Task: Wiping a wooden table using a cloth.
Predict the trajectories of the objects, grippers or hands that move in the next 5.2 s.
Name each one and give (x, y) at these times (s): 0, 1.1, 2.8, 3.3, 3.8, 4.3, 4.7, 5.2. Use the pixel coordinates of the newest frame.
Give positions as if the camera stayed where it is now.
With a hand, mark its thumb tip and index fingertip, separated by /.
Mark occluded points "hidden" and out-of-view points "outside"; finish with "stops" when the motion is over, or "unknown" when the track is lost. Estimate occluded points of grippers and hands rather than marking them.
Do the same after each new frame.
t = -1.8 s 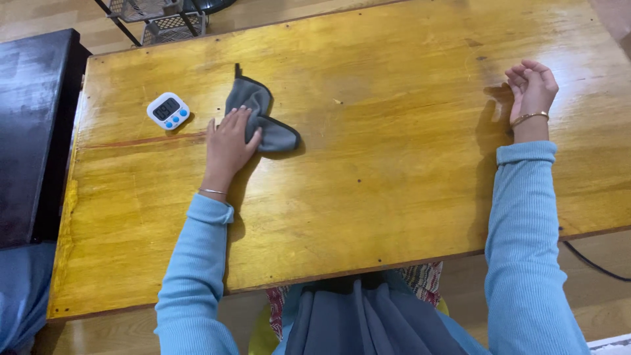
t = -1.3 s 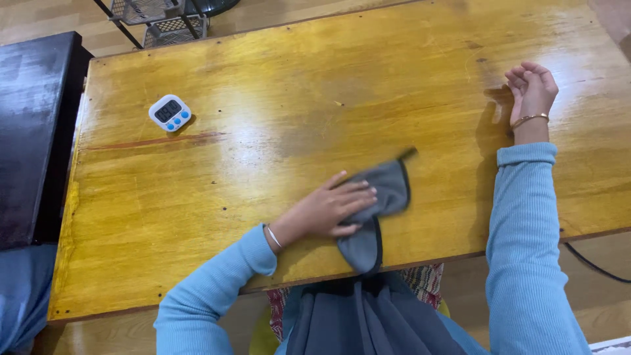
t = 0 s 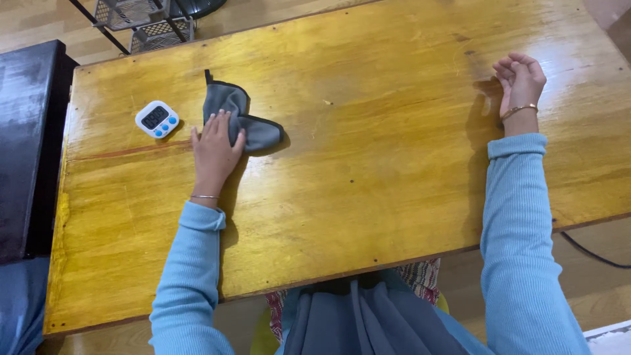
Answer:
gray cloth with black trim: (235, 118) (322, 160) (383, 112) (357, 122) (304, 196) (506, 81) (312, 169) (418, 94)
left hand: (246, 133)/(229, 112) (315, 181)/(319, 151) unknown
right hand: (516, 63)/(514, 54) (514, 62)/(512, 53) (356, 130)/(363, 98) (348, 142)/(349, 117) (303, 233)/(282, 205) (476, 71)/(495, 59) (303, 206)/(290, 179) (387, 99)/(397, 75)

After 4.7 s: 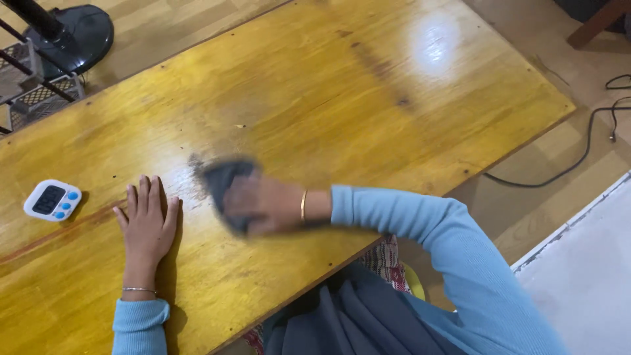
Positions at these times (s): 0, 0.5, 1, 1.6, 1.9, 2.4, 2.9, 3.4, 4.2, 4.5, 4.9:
gray cloth with black trim: (248, 197) (329, 96) (246, 201) (258, 197) (252, 193) (263, 179) (314, 99) (238, 239) (250, 214) (253, 183) (280, 144)
right hand: (251, 236)/(229, 214) (302, 107)/(304, 82) (256, 228)/(227, 217) (261, 228)/(236, 213) (262, 212)/(232, 204) (265, 203)/(241, 189) (303, 111)/(293, 96) (254, 257)/(225, 250) (259, 240)/(235, 235) (255, 204)/(237, 198) (275, 161)/(257, 145)

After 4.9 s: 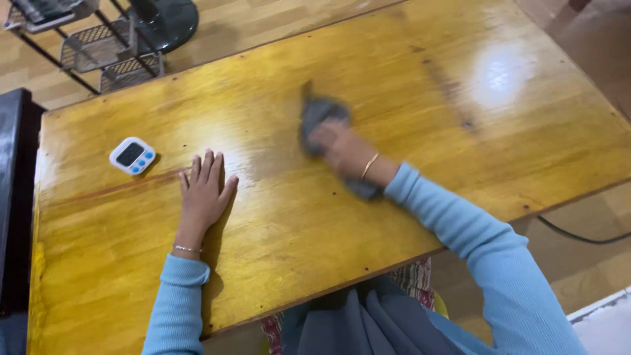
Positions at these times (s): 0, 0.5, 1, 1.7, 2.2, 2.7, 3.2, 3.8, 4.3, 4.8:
gray cloth with black trim: (333, 140) (296, 176) (270, 238) (270, 237) (293, 196) (329, 132) (334, 129) stops
right hand: (325, 156)/(313, 137) (298, 188)/(277, 178) (281, 257)/(254, 252) (284, 260)/(257, 256) (295, 218)/(274, 205) (323, 146)/(309, 131) (326, 142)/(315, 124) stops

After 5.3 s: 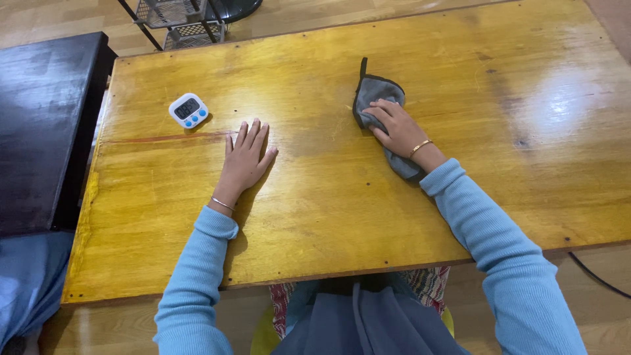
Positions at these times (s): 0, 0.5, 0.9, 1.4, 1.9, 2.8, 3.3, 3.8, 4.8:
gray cloth with black trim: (384, 118) (383, 117) (383, 117) (383, 117) (383, 117) (310, 209) (408, 112) (330, 169) (381, 120)
right hand: (373, 129)/(366, 110) (372, 130)/(366, 110) (372, 130)/(366, 111) (372, 130)/(366, 110) (372, 130)/(365, 110) (323, 225)/(297, 218) (392, 121)/(389, 99) (340, 186)/(313, 175) (375, 135)/(364, 114)

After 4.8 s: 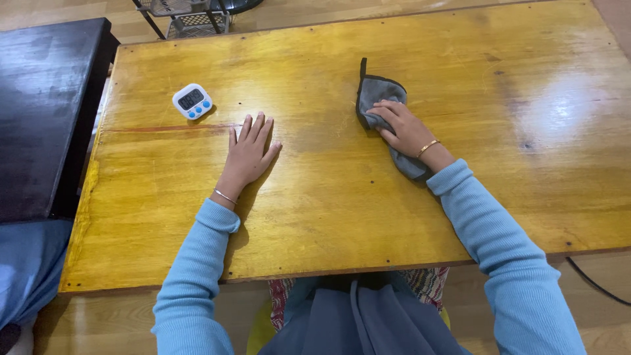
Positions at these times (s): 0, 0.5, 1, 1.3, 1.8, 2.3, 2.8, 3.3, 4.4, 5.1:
gray cloth with black trim: (386, 117) (385, 117) (386, 118) (387, 118) (387, 118) (386, 119) (319, 189) (425, 100) (368, 132) (315, 197)
left hand: (279, 145)/(269, 118) (279, 146)/(269, 119) (279, 146)/(269, 119) (279, 146)/(270, 119) (357, 354)/(399, 339) (355, 324)/(366, 324) (351, 298)/(380, 299) (279, 142)/(264, 115) stops
right hand: (379, 132)/(369, 111) (379, 132)/(369, 111) (380, 132)/(369, 111) (380, 132)/(370, 111) (381, 132)/(371, 111) (381, 133)/(370, 111) (329, 209)/(305, 197) (411, 108)/(411, 86) (365, 149)/(351, 128) (327, 217)/(300, 206)

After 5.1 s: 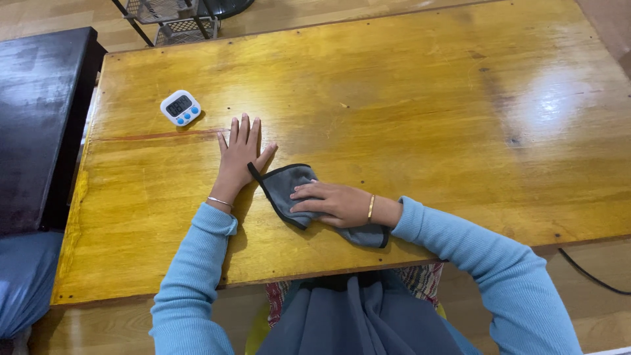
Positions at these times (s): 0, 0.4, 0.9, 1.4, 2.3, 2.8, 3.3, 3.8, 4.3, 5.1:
gray cloth with black trim: (308, 200) (307, 200) (331, 167) (386, 114) (400, 107) (320, 180) (400, 104) (310, 194) (397, 112) (402, 109)
right hand: (320, 220)/(293, 210) (320, 221)/(293, 210) (338, 181)/(313, 169) (378, 127)/(369, 106) (390, 119)/(381, 97) (326, 195)/(305, 182) (392, 115)/(386, 93) (319, 213)/(294, 206) (374, 122)/(385, 94) (385, 117)/(389, 94)

